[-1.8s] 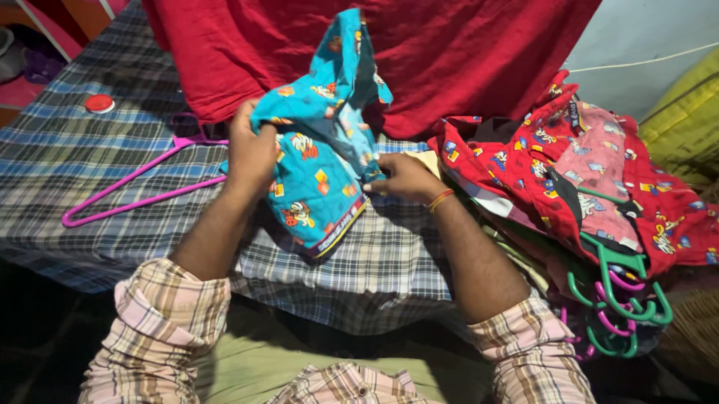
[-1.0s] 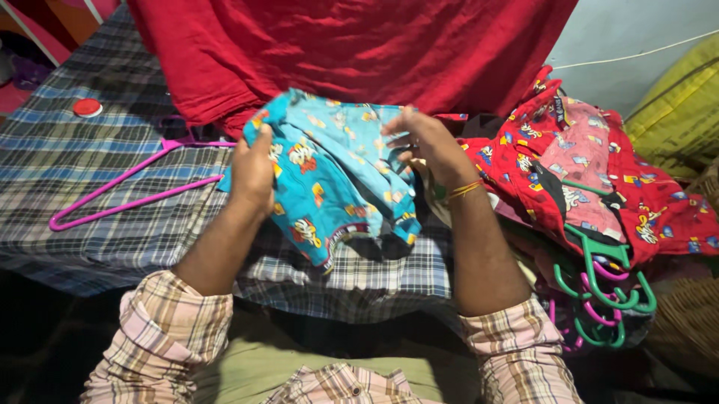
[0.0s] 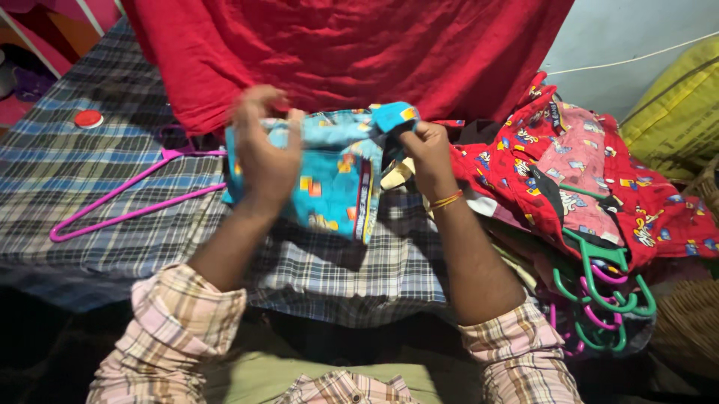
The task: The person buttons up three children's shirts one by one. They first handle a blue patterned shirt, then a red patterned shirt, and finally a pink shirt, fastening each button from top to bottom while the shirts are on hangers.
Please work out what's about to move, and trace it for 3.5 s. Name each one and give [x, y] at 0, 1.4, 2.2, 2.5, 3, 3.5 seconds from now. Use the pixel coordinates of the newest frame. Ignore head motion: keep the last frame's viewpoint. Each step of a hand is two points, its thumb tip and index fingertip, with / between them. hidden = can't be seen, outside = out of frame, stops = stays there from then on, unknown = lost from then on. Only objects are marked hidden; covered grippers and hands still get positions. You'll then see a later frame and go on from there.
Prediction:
blue patterned child's shirt: [320, 174] [300, 167] [297, 166] [297, 167] [326, 162] [315, 162]
left hand: [304, 118]/[279, 96] [376, 142]/[375, 141] [371, 134]/[376, 139] [369, 132]/[373, 138] [290, 81]/[286, 90] [365, 150]/[370, 154]
right hand: [400, 133]/[398, 141] [383, 141]/[384, 140] [377, 145]/[381, 141] [382, 143]/[382, 138] [405, 117]/[407, 120] [446, 99]/[436, 96]

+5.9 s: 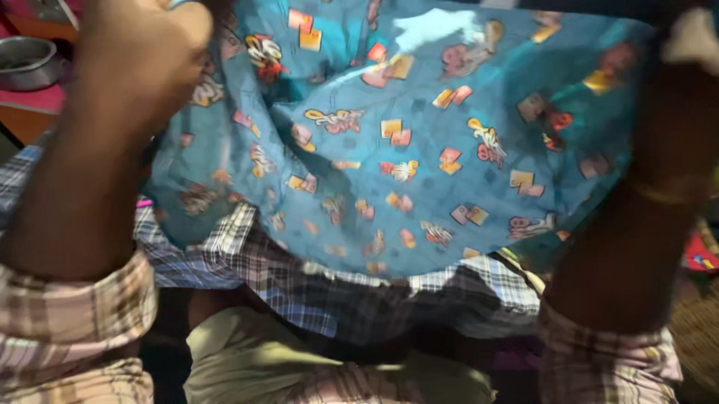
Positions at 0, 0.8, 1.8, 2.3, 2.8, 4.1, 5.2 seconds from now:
blue patterned child's shirt: [388, 140] [333, 231] [354, 224] [354, 224] [354, 224] [364, 221] [358, 204]
pink plastic hanger: [144, 204] [208, 180] [247, 115] [389, 112] [389, 113] [399, 147] [344, 129]
left hand: [191, 35]/[182, 50] [233, 182]/[217, 161] [243, 91]/[220, 70] [392, 112]/[396, 88] unknown

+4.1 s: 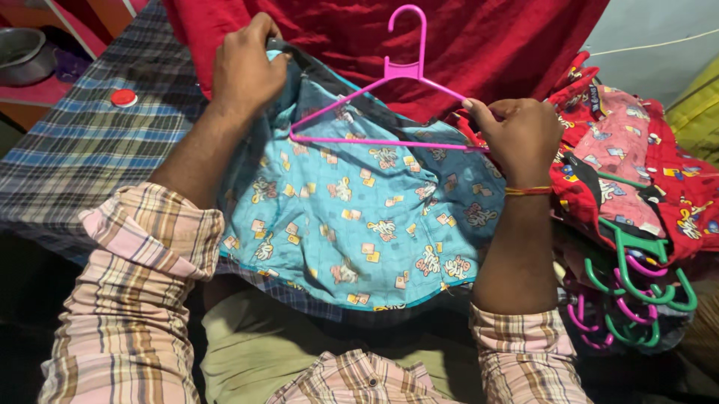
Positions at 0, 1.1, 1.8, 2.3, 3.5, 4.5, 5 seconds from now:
blue patterned child's shirt: [354, 202] [341, 185] [347, 188] [349, 184] [358, 148] [339, 172] [378, 97]
pink plastic hanger: [399, 110] [338, 94] [331, 115] [316, 96] [333, 76] [340, 104] [410, 1]
left hand: [288, 54]/[273, 41] [290, 52]/[286, 54] [261, 82]/[259, 75] [243, 85]/[234, 74] [246, 83]/[237, 72] [317, 36]/[313, 30] unknown
right hand: [464, 101]/[487, 111] [399, 107]/[401, 129] [406, 120]/[408, 107] [439, 110]/[433, 103] [459, 101]/[470, 78] [477, 103]/[471, 92] outside

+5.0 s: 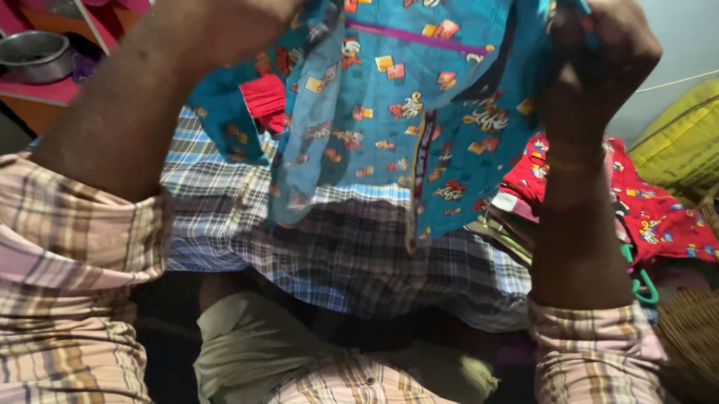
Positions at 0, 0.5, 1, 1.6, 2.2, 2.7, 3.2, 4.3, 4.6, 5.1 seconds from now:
blue patterned child's shirt: [388, 107] [427, 85] [363, 215] [357, 228] [354, 228] stops
pink plastic hanger: [416, 37] [454, 92] [353, 102] [339, 136] [338, 119] stops
right hand: [568, 19]/[605, 15] [633, 77]/[656, 58] [440, 112]/[446, 117] [392, 153]/[403, 156] [379, 179]/[369, 166] [373, 149]/[366, 138] [388, 174]/[382, 163] [359, 167]/[356, 149] [361, 160]/[358, 152] [358, 153]/[358, 146]

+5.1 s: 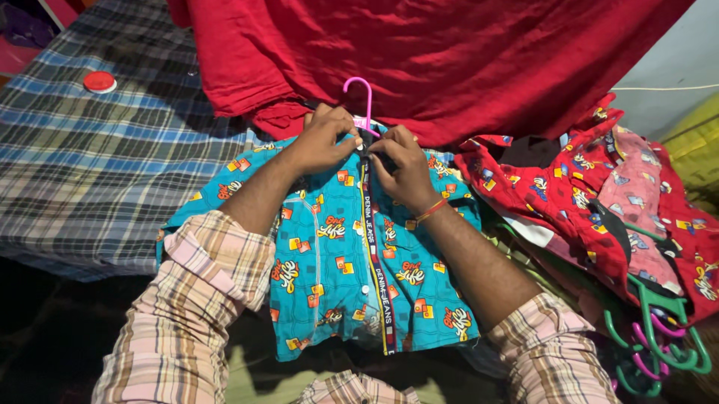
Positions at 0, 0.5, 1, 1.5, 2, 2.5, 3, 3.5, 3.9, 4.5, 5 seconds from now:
left hand: [359, 145]/[355, 141] [361, 152]/[357, 149] [361, 150]/[360, 149] [362, 163]/[358, 152] [358, 162]/[357, 152] [362, 164]/[358, 153] [358, 166]/[359, 159] [360, 163]/[355, 157] [359, 154]/[354, 147] [354, 186]/[350, 178] [354, 192]/[354, 185]
right hand: [371, 157]/[373, 150] [363, 163]/[362, 157] [368, 156]/[366, 150] [368, 157]/[370, 152] [369, 159]/[369, 153] [368, 157]/[369, 153] [370, 162]/[370, 155] [363, 165]/[367, 153] [369, 169]/[381, 168] [376, 191]/[377, 191] [376, 190]/[373, 190]

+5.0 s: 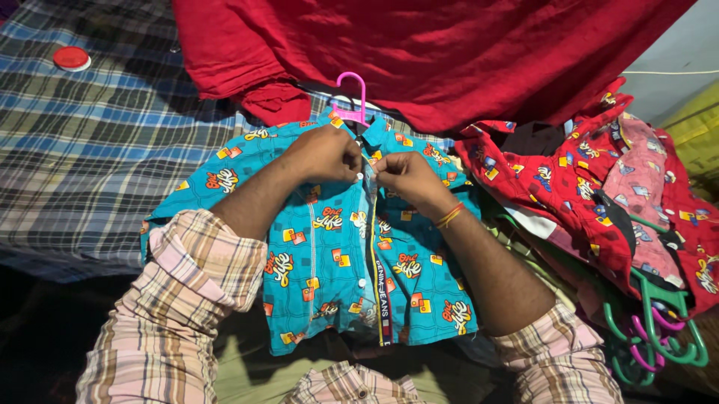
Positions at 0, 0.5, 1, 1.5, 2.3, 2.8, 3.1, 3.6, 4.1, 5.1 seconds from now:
left hand: [351, 179]/[351, 172] [356, 172]/[356, 171] [359, 169]/[353, 170] [358, 170]/[357, 171] [361, 164]/[356, 169] [363, 165]/[357, 172] [363, 167]/[354, 167] [365, 174]/[347, 169] [358, 171]/[343, 172] [350, 229]/[345, 216]
right hand: [374, 176]/[371, 177] [372, 172]/[369, 173] [375, 166]/[370, 169] [372, 167]/[371, 167] [362, 169]/[364, 170] [373, 167]/[371, 167] [377, 167]/[384, 175] [365, 165]/[369, 170] [348, 223]/[372, 216] [374, 220]/[376, 223]

